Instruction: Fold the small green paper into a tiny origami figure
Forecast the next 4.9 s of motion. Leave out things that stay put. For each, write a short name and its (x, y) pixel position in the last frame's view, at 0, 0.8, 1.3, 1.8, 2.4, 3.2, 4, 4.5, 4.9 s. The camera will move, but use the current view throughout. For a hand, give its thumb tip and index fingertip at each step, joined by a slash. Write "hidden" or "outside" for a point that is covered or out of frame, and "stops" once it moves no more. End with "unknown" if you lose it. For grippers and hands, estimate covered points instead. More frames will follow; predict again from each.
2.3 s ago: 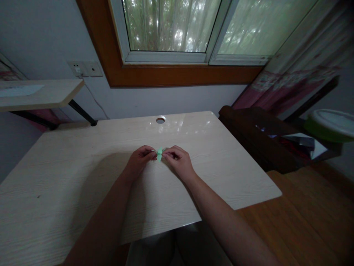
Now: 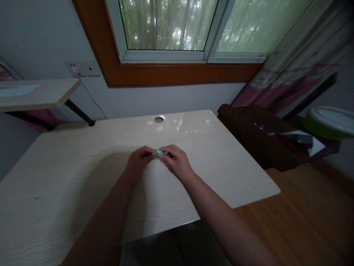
left hand: (156, 156)/(155, 155) (157, 156)/(156, 155) (158, 156)/(157, 156) (158, 157)/(158, 155) (156, 154)/(155, 150) (156, 153)/(154, 145) (155, 151)/(156, 147) stops

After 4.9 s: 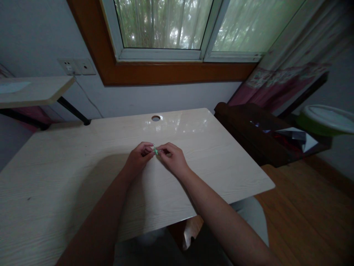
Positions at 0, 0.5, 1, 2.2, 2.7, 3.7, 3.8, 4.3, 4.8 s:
left hand: (155, 153)/(153, 147) (155, 154)/(154, 151) (154, 153)/(153, 150) (156, 153)/(154, 153) stops

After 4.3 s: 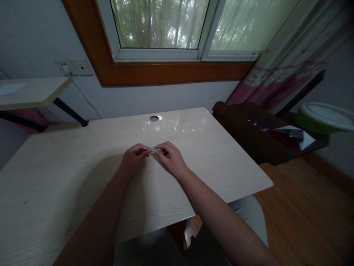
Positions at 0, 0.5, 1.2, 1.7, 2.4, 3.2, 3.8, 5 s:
small green folded paper: (153, 149) (153, 150) (153, 150) (154, 150) (147, 138) (149, 141) stops
left hand: (151, 152)/(151, 152) (152, 152)/(149, 153) (152, 152)/(151, 153) (151, 151)/(151, 152) (145, 143)/(143, 141) (146, 143)/(145, 143) (146, 145)/(146, 146) (145, 143)/(146, 143)
right hand: (156, 153)/(155, 150) (158, 153)/(156, 152) (156, 152)/(155, 151) (156, 152)/(156, 152) (151, 141)/(150, 141) (152, 142)/(151, 143) stops

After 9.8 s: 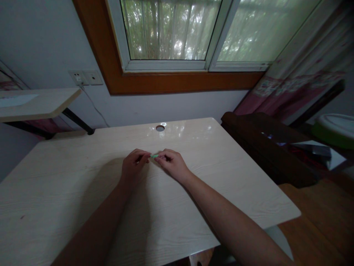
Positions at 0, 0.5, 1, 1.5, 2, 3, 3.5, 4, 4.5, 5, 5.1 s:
small green folded paper: (154, 156) (155, 155) (155, 155) (155, 156) (156, 156) (155, 155) (154, 153) (158, 147) (166, 139) (158, 152) (158, 154)
left hand: (149, 155)/(150, 156) (151, 156)/(150, 156) (151, 157)/(151, 157) (152, 158)/(152, 157) (154, 159)/(154, 156) (153, 157)/(153, 156) (152, 156)/(151, 153) (142, 150)/(143, 146) (143, 150)/(144, 147) stops
right hand: (157, 158)/(156, 160) (158, 156)/(156, 155) (159, 157)/(157, 155) (158, 157)/(156, 156) (159, 158)/(156, 157) (162, 155)/(160, 156) (162, 156)/(159, 157) (166, 149)/(165, 149) (174, 144)/(174, 143) (168, 149)/(165, 151) (166, 150)/(164, 153)

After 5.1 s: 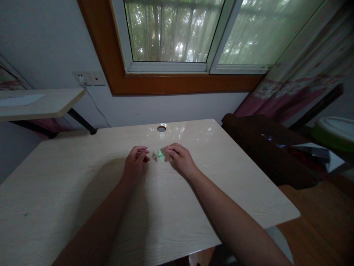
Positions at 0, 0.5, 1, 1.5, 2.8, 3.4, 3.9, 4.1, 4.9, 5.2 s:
left hand: (145, 151)/(146, 149) (147, 153)/(149, 152) (151, 154)/(152, 154) (153, 155)/(153, 156) (156, 158)/(154, 157) stops
right hand: (168, 150)/(166, 153) (168, 150)/(166, 154) (168, 150)/(167, 153) (169, 149)/(167, 150) (161, 158)/(158, 157) (162, 158)/(159, 157) stops

